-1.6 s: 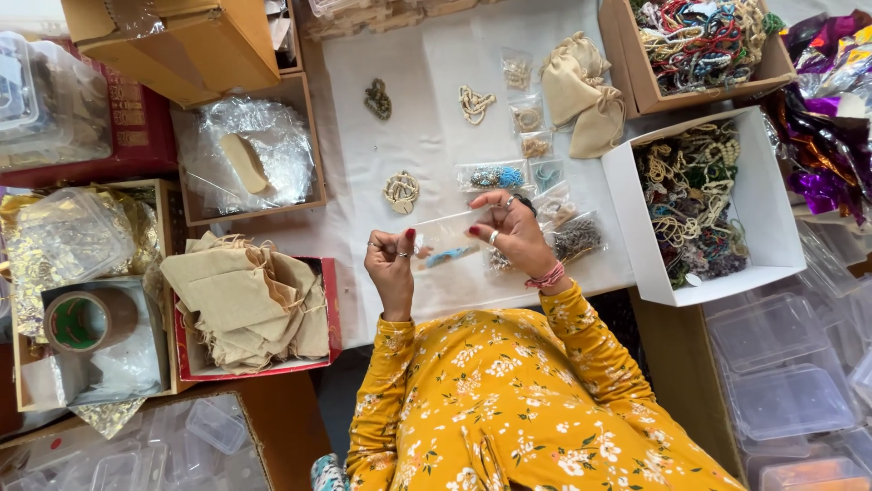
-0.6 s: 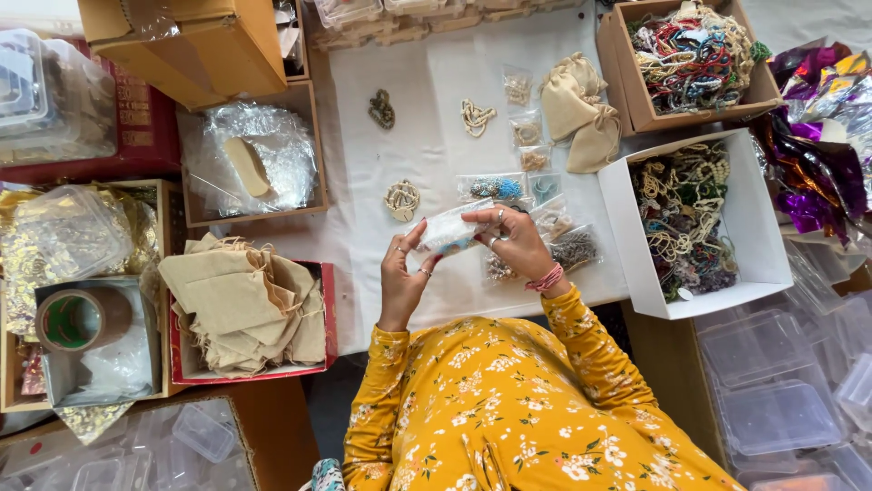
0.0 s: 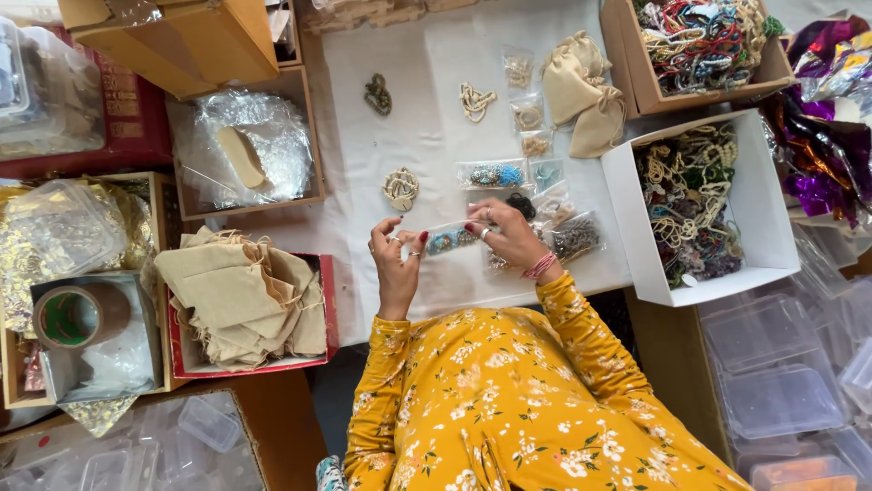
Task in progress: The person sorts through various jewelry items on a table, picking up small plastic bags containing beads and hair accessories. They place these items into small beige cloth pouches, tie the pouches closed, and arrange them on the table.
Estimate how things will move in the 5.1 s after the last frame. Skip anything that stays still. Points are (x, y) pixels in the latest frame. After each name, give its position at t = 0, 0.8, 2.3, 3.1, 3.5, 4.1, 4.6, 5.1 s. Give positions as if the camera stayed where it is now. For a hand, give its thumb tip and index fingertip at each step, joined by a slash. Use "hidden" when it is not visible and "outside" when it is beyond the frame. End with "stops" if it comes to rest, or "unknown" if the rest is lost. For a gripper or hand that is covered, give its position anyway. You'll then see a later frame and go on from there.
clear bag of turquoise and silver beads: (448, 241) (445, 240) (470, 139) stops
beige drawstring cloth pouch: (232, 296) (232, 296) (232, 296) (232, 296) (232, 296) (329, 237) (435, 215) (435, 236)
left hand: (423, 237)/(419, 235) (411, 228)/(417, 243) (442, 143)/(451, 127) (461, 172)/(453, 137) (422, 240)/(385, 210) (349, 245)/(346, 249) (424, 216)/(415, 219) (450, 232)/(434, 207)
right hand: (472, 227)/(472, 219) (472, 236)/(468, 231) (558, 225)/(553, 218) (556, 221)/(550, 214) (514, 231)/(509, 223) (429, 258)/(421, 235) (462, 211)/(462, 202) (442, 243)/(429, 227)

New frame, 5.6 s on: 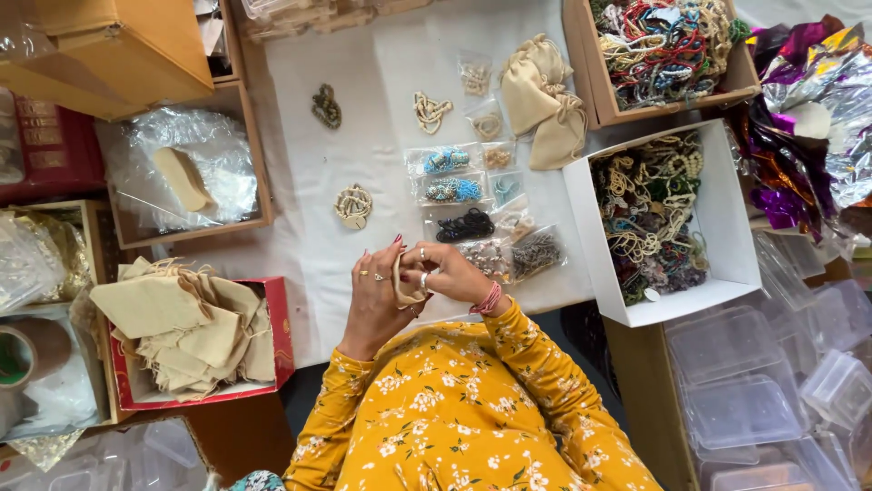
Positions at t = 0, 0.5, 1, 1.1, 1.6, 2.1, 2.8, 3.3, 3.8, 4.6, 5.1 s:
clear bag of turquoise and silver beads: (444, 161) (444, 161) (442, 167) (442, 168) (426, 286) (435, 297) hidden hidden hidden hidden hidden
beige drawstring cloth pouch: (406, 281) (384, 268) (376, 270) (373, 271) (386, 286) (360, 306) (365, 298) (364, 304) (397, 313) (403, 303) (400, 295)
left hand: (429, 294)/(394, 242) (410, 277)/(372, 236) (402, 280)/(358, 234) (401, 280)/(356, 236) (408, 299)/(374, 245) (426, 316)/(418, 262) (428, 310)/(416, 253) (428, 299)/(409, 254) (401, 293)/(365, 240) (388, 280)/(401, 269) (383, 273)/(395, 269)
right hand: (406, 278)/(401, 268) (451, 177)/(453, 155) (455, 168)/(448, 157) (454, 171)/(450, 160) (438, 291)/(413, 258) (443, 302)/(428, 285) (422, 296)/(416, 272) (420, 286)/(415, 279) (405, 318)/(380, 288) (412, 290)/(402, 284) (416, 293)/(410, 289)

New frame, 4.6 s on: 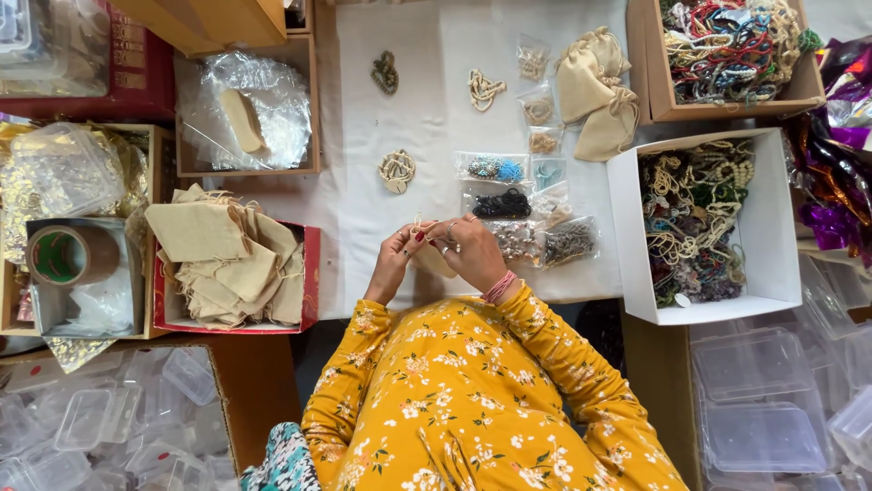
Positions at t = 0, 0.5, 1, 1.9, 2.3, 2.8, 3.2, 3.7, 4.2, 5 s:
beige drawstring cloth pouch: (432, 256) (429, 250) (433, 251) (422, 259) (414, 257) (434, 241) (466, 222) outside (605, 4) (593, 13)
left hand: (420, 234)/(433, 228) (416, 226)/(428, 225) (415, 233)/(428, 226) (395, 226)/(423, 226) (378, 220)/(406, 221) (388, 214)/(408, 228) (390, 216)/(407, 210) (401, 230)/(413, 223) (401, 225)/(415, 223) (375, 228)/(382, 222)
right hand: (443, 244)/(434, 237) (445, 251)/(440, 247) (450, 240)/(441, 231) (432, 252)/(429, 221) (447, 240)/(444, 229) (452, 243)/(451, 209) (475, 225)/(473, 206) outside (626, 3)/outside (494, 177)/(495, 144)

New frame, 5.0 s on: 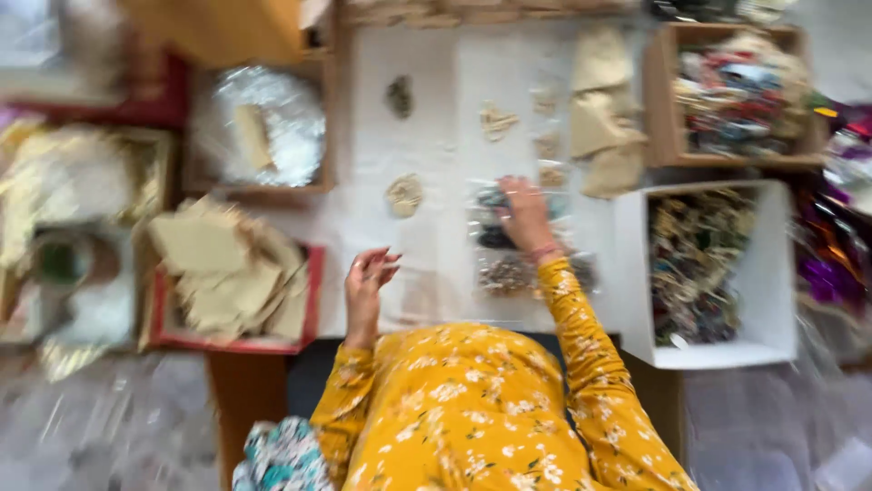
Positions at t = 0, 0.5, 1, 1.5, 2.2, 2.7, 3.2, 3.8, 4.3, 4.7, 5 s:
clear bag of blue and silver beads: (493, 199) (505, 196) (472, 268) (465, 274) (470, 278) (471, 279) (469, 263) hidden hidden hidden hidden
beige drawstring cloth pouch: hidden (216, 276) (397, 262) (400, 267) (420, 256) (420, 254) (424, 255) (422, 288) (428, 313) (432, 317) (428, 308)
left hand: (375, 257)/(383, 251) (235, 251)/(192, 254) (422, 264)/(415, 265) (434, 258)/(426, 249) (439, 266)/(441, 254) (449, 268)/(448, 259) (451, 269)/(453, 259) (455, 278)/(455, 270) (439, 292)/(440, 298) (439, 278)/(437, 296) (435, 266)/(441, 272)
right hand: (496, 211)/(498, 180) (496, 214)/(511, 202) (472, 272)/(473, 253) (463, 285)/(466, 260) (470, 280)/(462, 258) (467, 277)/(463, 258) (476, 276)/(468, 248) (468, 271)/(455, 264) (459, 281)/(454, 277) (462, 297)/(453, 289) (447, 295)/(435, 293)

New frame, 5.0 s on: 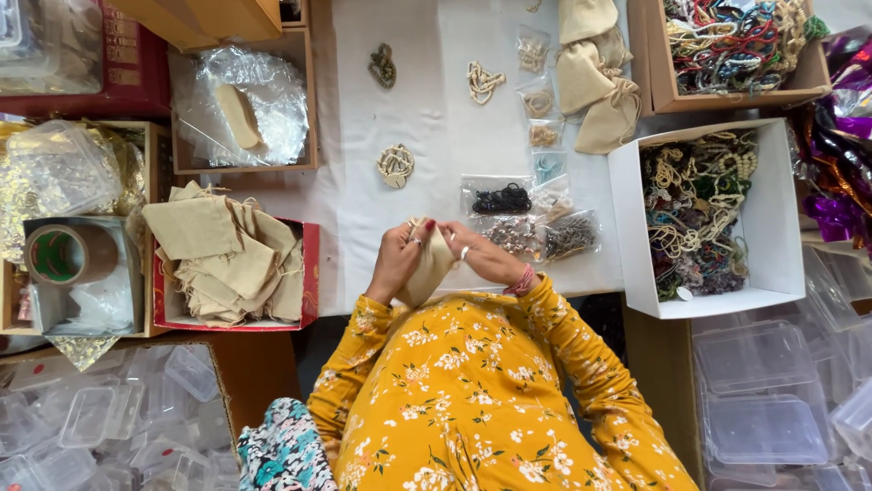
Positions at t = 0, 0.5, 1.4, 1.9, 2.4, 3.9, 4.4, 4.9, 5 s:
clear bag of black beads: (500, 199) (500, 199) (500, 199) (500, 199) (481, 190) (484, 225) (461, 250) stops
beige drawstring cloth pouch: (426, 266) (429, 243) (575, 99) (611, 41) (616, 50) stops
beige drawstring cloth pouch: (192, 228) (192, 228) (192, 228) (192, 228) (192, 228) (404, 229) (402, 225) (408, 221) (406, 219)
left hand: (431, 227)/(438, 234) (381, 207)/(408, 212) (396, 221)/(416, 218) (384, 229)/(398, 222) (334, 224)/(343, 216) (426, 220)/(422, 225) (427, 215)/(424, 214) (439, 219)/(438, 216) (438, 215)/(436, 213)
right hand: (445, 256)/(433, 255) (478, 225)/(466, 206) (599, 118)/(596, 115) (608, 82)/(618, 41) (488, 186)/(482, 168) (482, 222)/(485, 206) (461, 240)/(452, 222) (456, 230)/(449, 220) (450, 236)/(448, 235)

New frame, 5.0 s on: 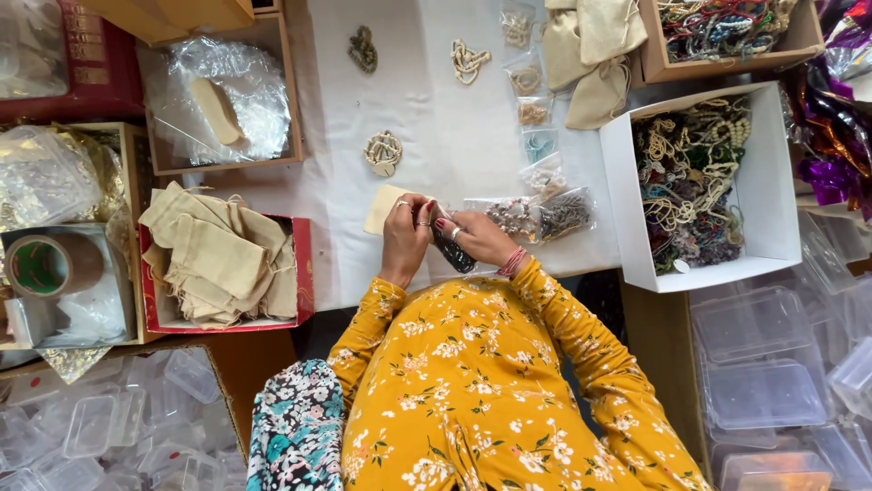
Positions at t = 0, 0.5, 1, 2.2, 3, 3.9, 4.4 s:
clear bag of black beads: (452, 243) (454, 232) (449, 221) (452, 215) hidden hidden hidden
beige drawstring cloth pouch: (395, 211) (413, 201) (406, 197) (408, 208) (414, 219) (431, 244) (435, 216)
left hand: (428, 206)/(426, 203) (435, 214)/(433, 211) (428, 206)/(425, 204) (430, 210)/(425, 189) (444, 223)/(446, 209) (433, 208)/(446, 200) (382, 194)/(390, 193)
right hand: (441, 226)/(440, 225) (457, 215)/(443, 213) (457, 215)/(458, 194) (451, 221)/(447, 210) (447, 236)/(443, 234) (445, 215)/(437, 214) (487, 178)/(484, 179)

